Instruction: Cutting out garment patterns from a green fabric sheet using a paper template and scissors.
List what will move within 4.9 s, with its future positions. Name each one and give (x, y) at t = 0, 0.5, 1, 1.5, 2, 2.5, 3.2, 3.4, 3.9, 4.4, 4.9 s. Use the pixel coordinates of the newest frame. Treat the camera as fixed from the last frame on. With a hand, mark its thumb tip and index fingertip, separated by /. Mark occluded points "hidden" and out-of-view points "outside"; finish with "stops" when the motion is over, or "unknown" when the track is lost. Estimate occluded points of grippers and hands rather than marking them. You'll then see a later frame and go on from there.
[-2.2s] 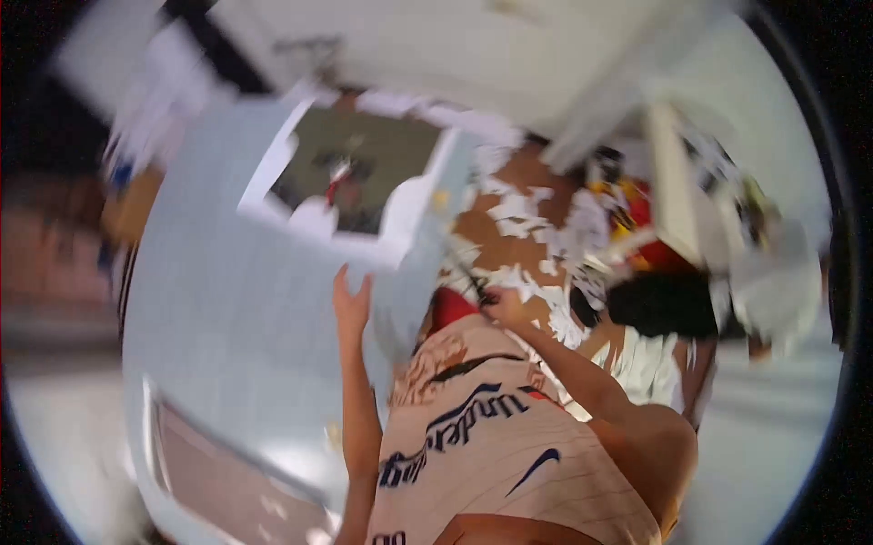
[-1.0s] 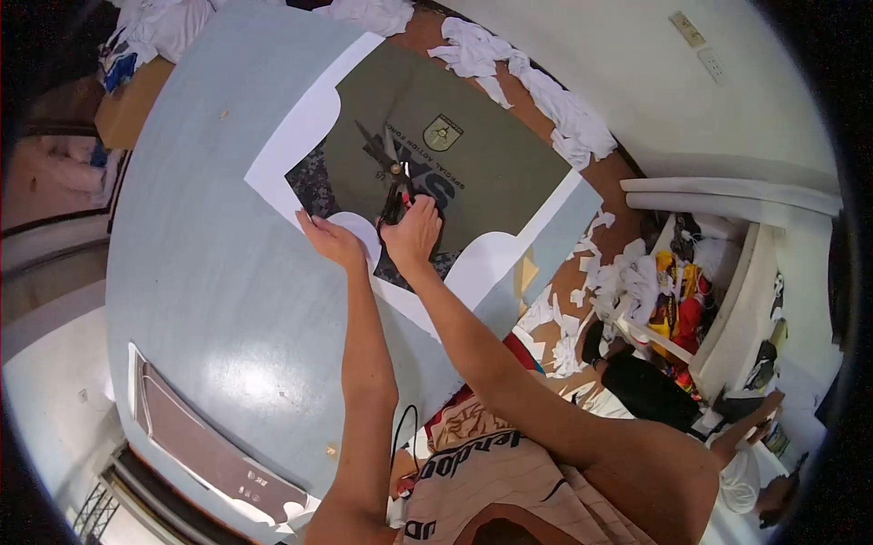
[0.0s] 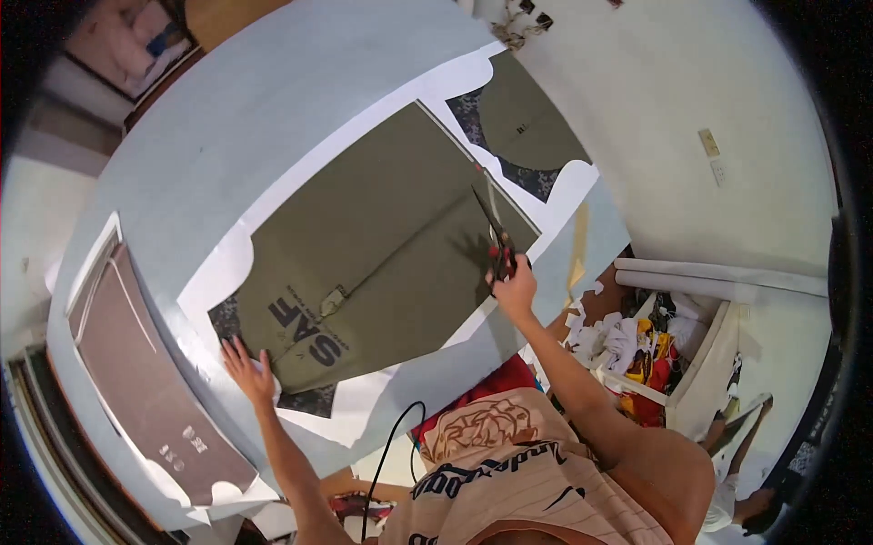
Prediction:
large black-handled scissors: (498, 238) (449, 324) (540, 225) (554, 250) (560, 259) (576, 220) (585, 228) (576, 206) (547, 219) (514, 283) (517, 380)
red-handled pliers: (502, 253) (457, 343) (541, 235) (554, 263) (560, 267) (576, 224) (584, 238) (575, 214) (551, 199) (557, 187) (557, 187)
green shirt panel with large SAF logo: (375, 259) (340, 282) (345, 287) (339, 301) (329, 327) (314, 334) (302, 316) (304, 318) (305, 324) (309, 303) (323, 340)
green shirt panel with small SAF logo: (521, 125) (511, 156) (512, 158) (499, 169) (483, 177) (475, 167) (485, 174) (478, 176) (478, 180) (503, 231) (503, 231)
left hand: (261, 350)/(235, 335) (208, 363)/(188, 359) (283, 347)/(246, 344) (277, 284)/(249, 274) (310, 224)/(279, 201) (276, 241)/(243, 214) (386, 366)/(329, 349) (379, 380)/(321, 360) (341, 383)/(301, 379) (266, 378)/(250, 390) (312, 263)/(282, 246)
right hand: (489, 270)/(508, 259) (454, 358)/(470, 334) (537, 244)/(543, 240) (547, 277)/(555, 269) (550, 281)/(561, 272) (565, 233)/(583, 229) (578, 253)/(590, 243) (566, 229)/(578, 226) (543, 244)/(558, 234) (515, 320)/(529, 311) (519, 399)/(531, 402)

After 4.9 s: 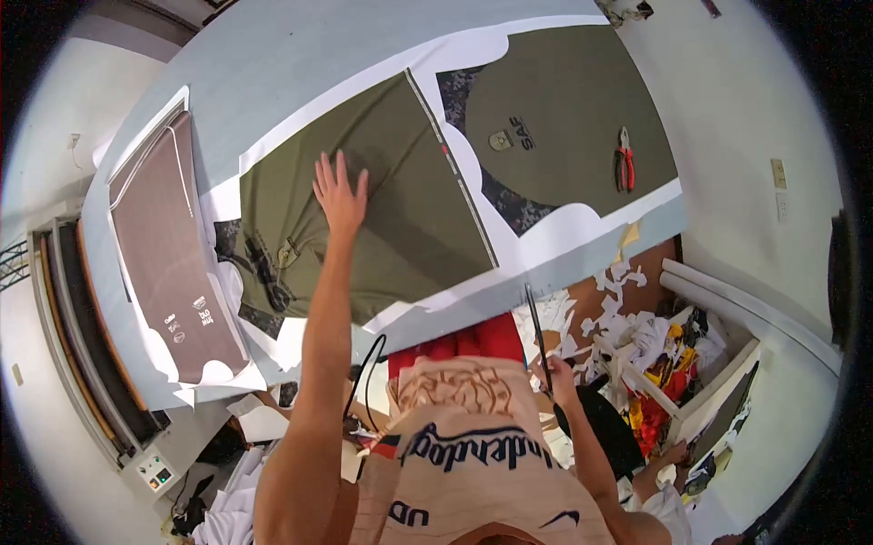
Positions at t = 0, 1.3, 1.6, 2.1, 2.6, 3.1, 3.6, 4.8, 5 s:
large black-handled scissors: (540, 343) (512, 316) (514, 319) (510, 312) (506, 301) (503, 288) (498, 282) (485, 241) (479, 240)
left hand: (366, 175)/(340, 153) (468, 293)/(450, 253) (470, 296)/(450, 253) (469, 295)/(448, 251) (470, 294)/(450, 250) stops
right hand: (537, 363)/(548, 371) (507, 354)/(521, 359) (509, 357)/(525, 361) (505, 351)/(522, 358) (502, 340)/(513, 347) (497, 325)/(507, 334) (491, 320)/(498, 328) (479, 276)/(494, 291) (476, 273)/(492, 289)

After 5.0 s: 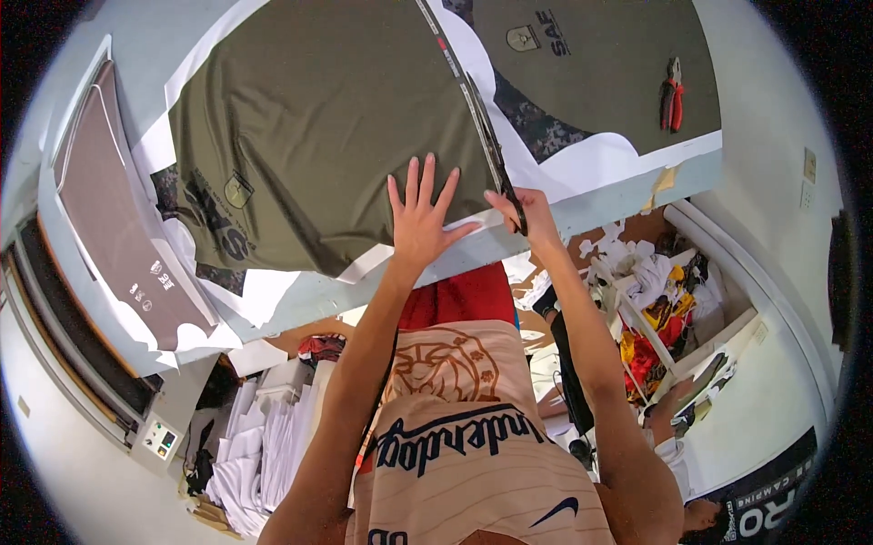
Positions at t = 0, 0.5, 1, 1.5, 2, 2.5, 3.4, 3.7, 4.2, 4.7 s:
large black-handled scissors: (492, 153) (485, 121) (476, 90) (464, 68) (459, 46) (448, 22) outside outside outside (566, 159)
green shirt panel with large SAF logo: (325, 140) (325, 140) (325, 140) (325, 140) (325, 140) (325, 140) (325, 140) (325, 140) (325, 140) (288, 117)
right hand: (486, 194)/(504, 215) (478, 159)/(496, 185) (468, 128)/(491, 152) (459, 102)/(481, 129) (450, 78)/(477, 104) (439, 51)/(470, 83) outside/(447, 22) outside/(446, 6) outside (549, 198)/(557, 224)

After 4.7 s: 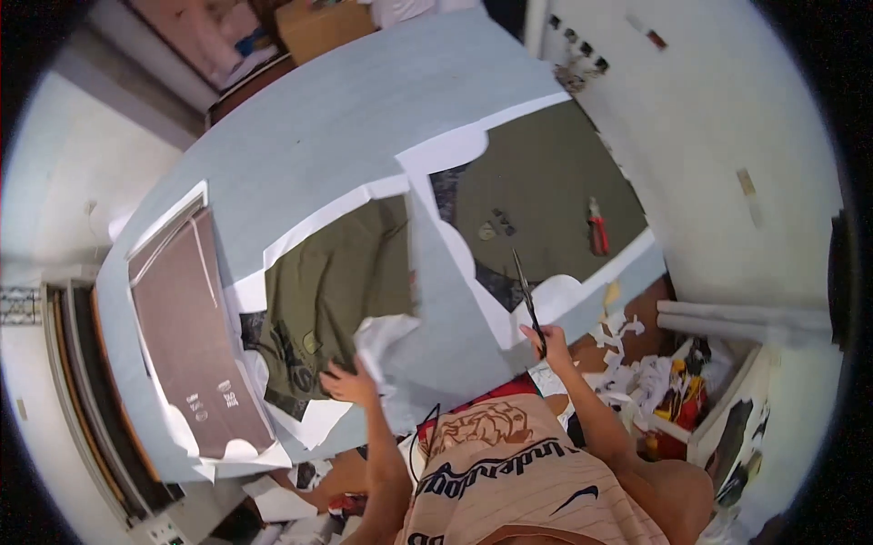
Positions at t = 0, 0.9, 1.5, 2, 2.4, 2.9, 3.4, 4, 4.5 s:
large black-handled scissors: (528, 300) (553, 310) (571, 318) (465, 343) (589, 270) (586, 235) (584, 243) (481, 346) (603, 261)
red-handled pliers: (597, 226) (597, 226) (597, 226) (597, 226) (597, 226) (586, 231) (579, 240) (482, 350) (598, 267)
green shirt panel with large SAF logo: (334, 302) (618, 392) hidden hidden hidden hidden hidden hidden hidden
green shirt panel with small SAF logo: (539, 202) (539, 202) (539, 202) (539, 202) (539, 202) (530, 214) (484, 237) (402, 280) (380, 293)
green shirt panel with large SAF logo: hidden hidden hidden hidden hidden hidden (588, 162) (567, 195) (547, 196)
left hand: (353, 357)/(327, 363) (445, 332)/(445, 325) (498, 318)/(501, 310) (454, 327)/(465, 332) (529, 261)/(514, 251) (471, 221)/(446, 208) (390, 264)/(364, 252) (287, 297)/(261, 294) (284, 320)/(256, 311)
right hand: (522, 329)/(535, 347) (724, 404)/(725, 407) (563, 342)/(565, 339) (503, 368)/(501, 352) (574, 288)/(585, 287) (573, 259)/(591, 254) (568, 261)/(588, 255) (479, 366)/(498, 353) (587, 279)/(602, 279)

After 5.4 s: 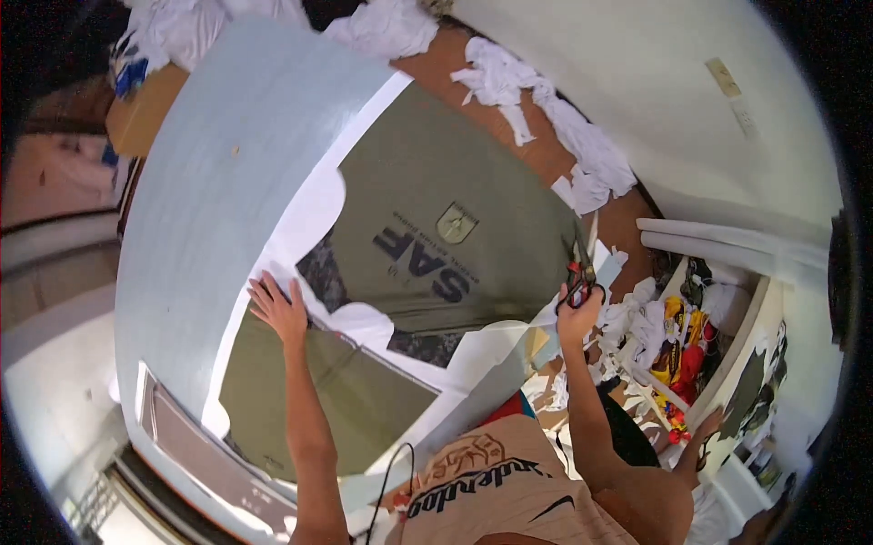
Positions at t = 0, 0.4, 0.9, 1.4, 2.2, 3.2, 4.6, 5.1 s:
large black-handled scissors: (582, 267) (602, 254) (520, 195) (535, 301) (486, 381) (489, 384) (472, 372) (471, 372)
red-handled pliers: (576, 277) (591, 269) (508, 205) stops
green shirt panel with small SAF logo: (325, 398) (318, 368) stops
green shirt panel with large SAF logo: (436, 225) (455, 209) (466, 203) (503, 169) stops
left hand: (294, 284)/(262, 275) (329, 394)/(305, 402) (350, 411)/(322, 419) (341, 426)/(319, 436) (368, 421)/(326, 418) (363, 426)/(320, 423) unknown
right hand: (566, 284)/(586, 286) (582, 272)/(605, 275) (517, 224)/(543, 218) (526, 331)/(547, 317) (496, 406)/(511, 407) (496, 413)/(513, 415) (481, 396)/(494, 400) (478, 396)/(495, 400)

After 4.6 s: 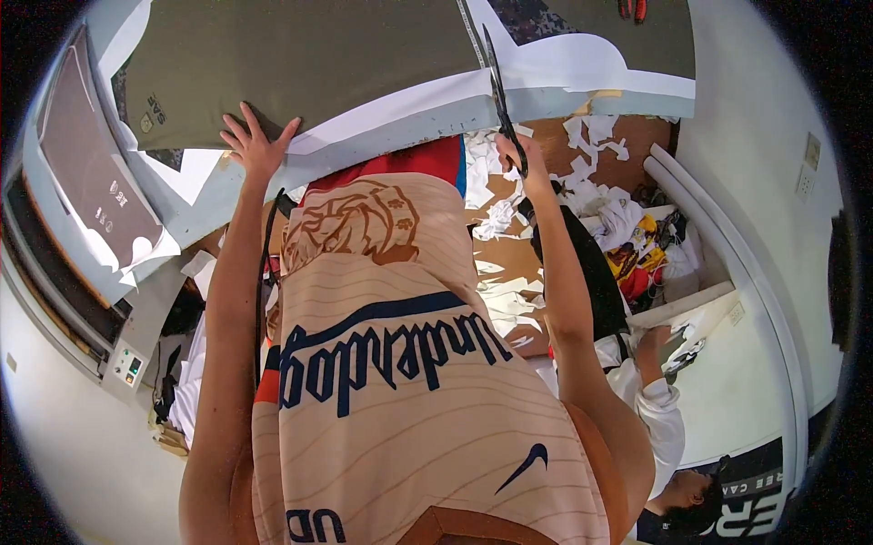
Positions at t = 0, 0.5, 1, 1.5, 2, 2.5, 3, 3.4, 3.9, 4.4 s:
large black-handled scissors: (501, 104) (502, 102) (500, 81) (497, 70) (491, 44) (483, 16) outside outside outside outside
right hand: (495, 137)/(501, 155) (492, 134)/(503, 154) (489, 115)/(502, 137) (486, 100)/(499, 122) (480, 74)/(497, 98) (471, 44)/(490, 73) (464, 17)/(486, 47) outside/(483, 29) outside outside

